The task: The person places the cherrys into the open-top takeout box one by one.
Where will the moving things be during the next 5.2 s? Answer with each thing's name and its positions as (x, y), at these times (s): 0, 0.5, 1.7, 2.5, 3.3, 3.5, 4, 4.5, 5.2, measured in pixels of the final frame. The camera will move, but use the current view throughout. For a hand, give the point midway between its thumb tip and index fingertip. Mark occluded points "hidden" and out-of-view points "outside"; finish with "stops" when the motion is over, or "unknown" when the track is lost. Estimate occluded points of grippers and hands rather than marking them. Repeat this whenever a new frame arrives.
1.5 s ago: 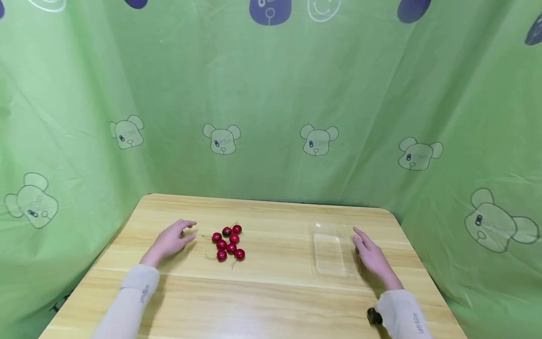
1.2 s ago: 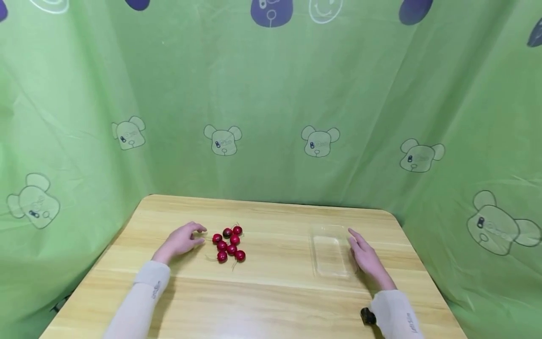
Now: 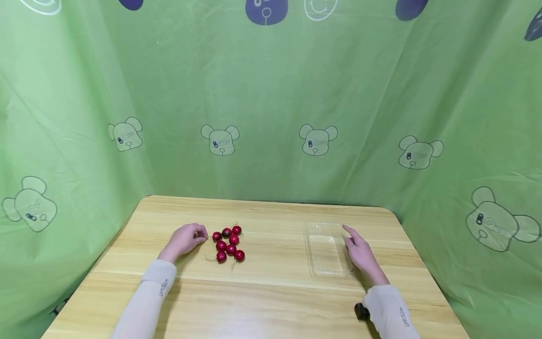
red cherry: (217, 236) (217, 234) (245, 227) (264, 226) (283, 225) (285, 227) (291, 225) (294, 225) (296, 225)
clear plastic takeout box: (327, 250) (327, 250) (324, 249) (320, 249) (312, 249) stops
left hand: (221, 238) (220, 235) (248, 228) (266, 226) (284, 225) (287, 226) (293, 225) (296, 224) (300, 224)
right hand: (356, 229) (356, 229) (352, 229) (349, 228) (341, 228) stops

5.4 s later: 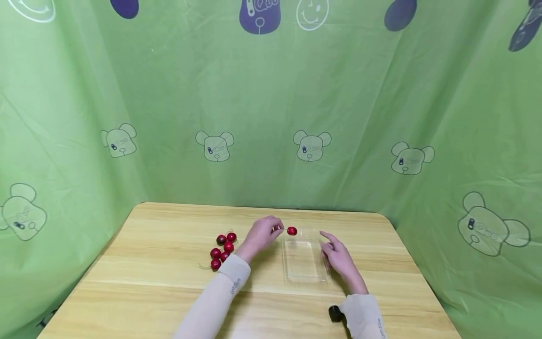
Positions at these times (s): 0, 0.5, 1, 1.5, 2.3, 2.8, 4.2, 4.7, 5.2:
red cherry: (292, 231) (292, 232) (291, 235) (289, 238) stops
left hand: (296, 229) (297, 229) (299, 230) (298, 231) (298, 231) (291, 228) (234, 232) (227, 244) (220, 262)

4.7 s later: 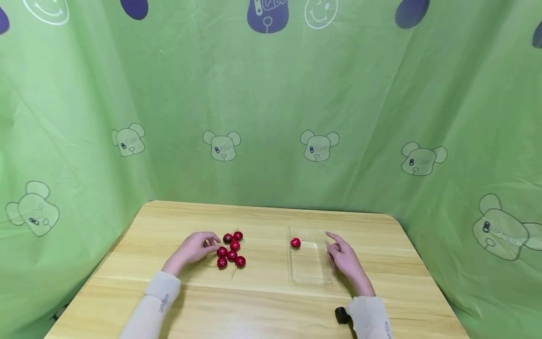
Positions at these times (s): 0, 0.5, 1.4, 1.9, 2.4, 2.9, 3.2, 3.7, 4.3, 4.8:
red cherry: (222, 263) (222, 263) (223, 262) (224, 260) (229, 256) (237, 251) (244, 245) (259, 240) (274, 239) (284, 239)
left hand: (233, 243) (226, 262) (225, 265) (229, 259) (234, 252) (242, 245) (247, 241) (262, 236) (278, 234) (289, 235)

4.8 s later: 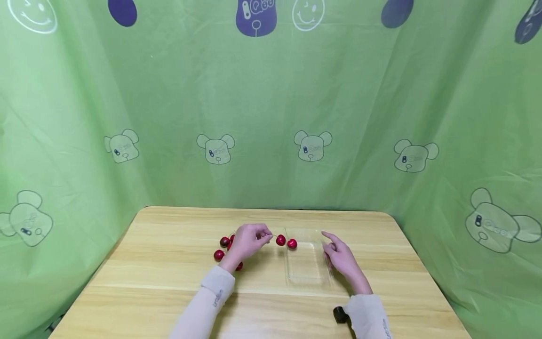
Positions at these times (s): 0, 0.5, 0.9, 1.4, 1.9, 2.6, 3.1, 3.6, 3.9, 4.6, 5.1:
red cherry: (280, 240) (289, 243) (292, 245) (292, 247) stops
left hand: (285, 235) (294, 239) (298, 240) (300, 240) (300, 241) (301, 240) (301, 240) (295, 235) (287, 231) (252, 228) (236, 234)

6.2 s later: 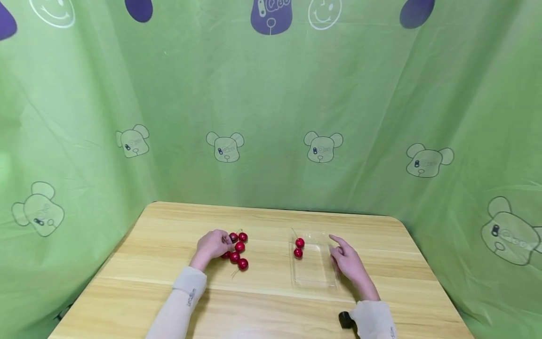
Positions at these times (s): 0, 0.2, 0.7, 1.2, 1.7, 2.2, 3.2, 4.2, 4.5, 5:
red cherry: (226, 255) (226, 254) (224, 253) (223, 249) (228, 242) (234, 240) (241, 243) (261, 247) (268, 248) (277, 247)
left hand: (246, 246) (246, 247) (243, 244) (243, 236) (247, 227) (251, 227) (254, 233) (269, 238) (276, 239) (285, 237)

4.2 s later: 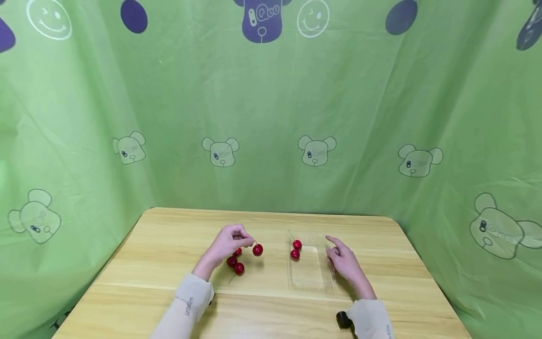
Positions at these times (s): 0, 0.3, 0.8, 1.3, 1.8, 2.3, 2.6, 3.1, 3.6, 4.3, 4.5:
red cherry: (257, 250) (265, 250) (274, 248) (283, 246) (290, 248) (294, 250) (294, 252) (294, 257) (295, 260) stops
left hand: (265, 241) (272, 241) (281, 239) (291, 237) (298, 239) (302, 242) (302, 243) (303, 247) (303, 250) stops

